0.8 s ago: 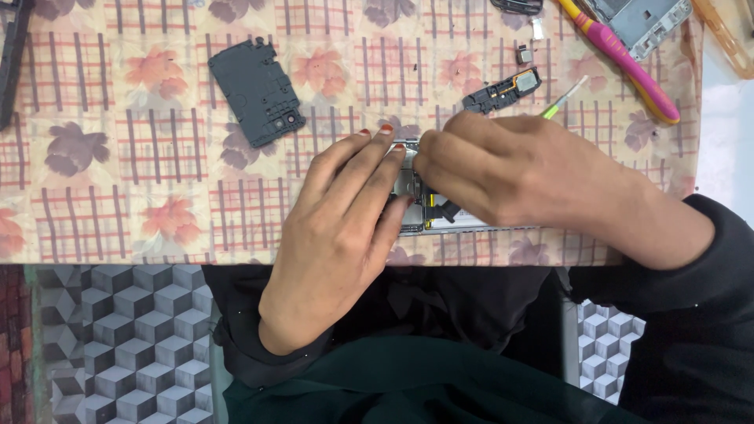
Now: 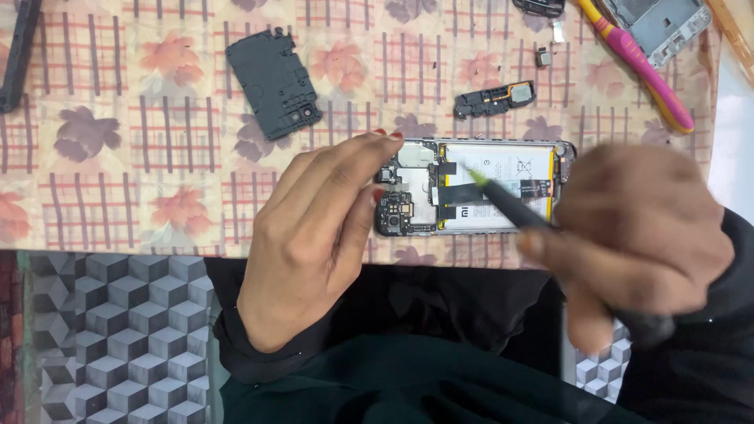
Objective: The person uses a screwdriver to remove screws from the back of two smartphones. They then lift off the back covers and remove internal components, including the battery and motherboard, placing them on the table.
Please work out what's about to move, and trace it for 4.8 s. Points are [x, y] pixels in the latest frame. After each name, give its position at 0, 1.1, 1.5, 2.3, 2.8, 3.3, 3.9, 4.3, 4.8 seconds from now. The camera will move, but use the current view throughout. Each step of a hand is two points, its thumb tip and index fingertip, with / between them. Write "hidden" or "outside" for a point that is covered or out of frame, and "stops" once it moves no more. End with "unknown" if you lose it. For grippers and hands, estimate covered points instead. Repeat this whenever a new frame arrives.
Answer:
black and green screwdriver: [544, 236] [479, 270] [486, 259] [615, 237] [493, 195] [601, 112] [637, 113] [662, 114] [693, 115]
phone motherboard with silver shields: [409, 186] [410, 182] [411, 182] [196, 135] [193, 120] stops
white phone battery with yellow edges: [498, 187] [498, 187] [498, 187] [498, 187] [492, 190] [512, 176] [725, 51] [686, 45] [683, 49]
opened smartphone frame: [475, 187] [475, 187] [475, 187] [475, 187] [475, 187] [476, 185] [458, 187] [443, 168] [444, 168]
left hand: [374, 184]/[388, 137] [396, 218]/[396, 197] [389, 216]/[395, 194] [169, 185]/[168, 188] [255, 179]/[222, 156] [436, 254]/[416, 144] [411, 245]/[398, 175] [367, 211]/[377, 171] [396, 226]/[389, 212]
right hand: [539, 341]/[509, 247] [502, 366]/[488, 278] [512, 350]/[508, 266] [577, 241]/[571, 195] [476, 175]/[482, 158] [539, 141]/[531, 123] [669, 106]/[675, 91] [680, 88]/[676, 89] [674, 64]/[656, 87]

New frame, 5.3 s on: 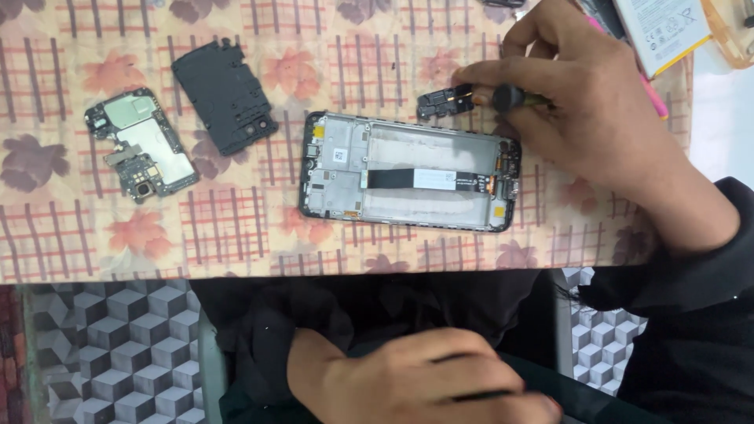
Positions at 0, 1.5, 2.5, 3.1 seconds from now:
black and green screwdriver: [518, 99] [501, 84] stops
left hand: [505, 410]/[533, 400] [427, 396]/[447, 392] [515, 393]/[537, 390] [504, 367]/[489, 356]
right hand: [519, 107]/[473, 71] [472, 105]/[474, 73] [481, 104]/[478, 71] [482, 107]/[480, 70]

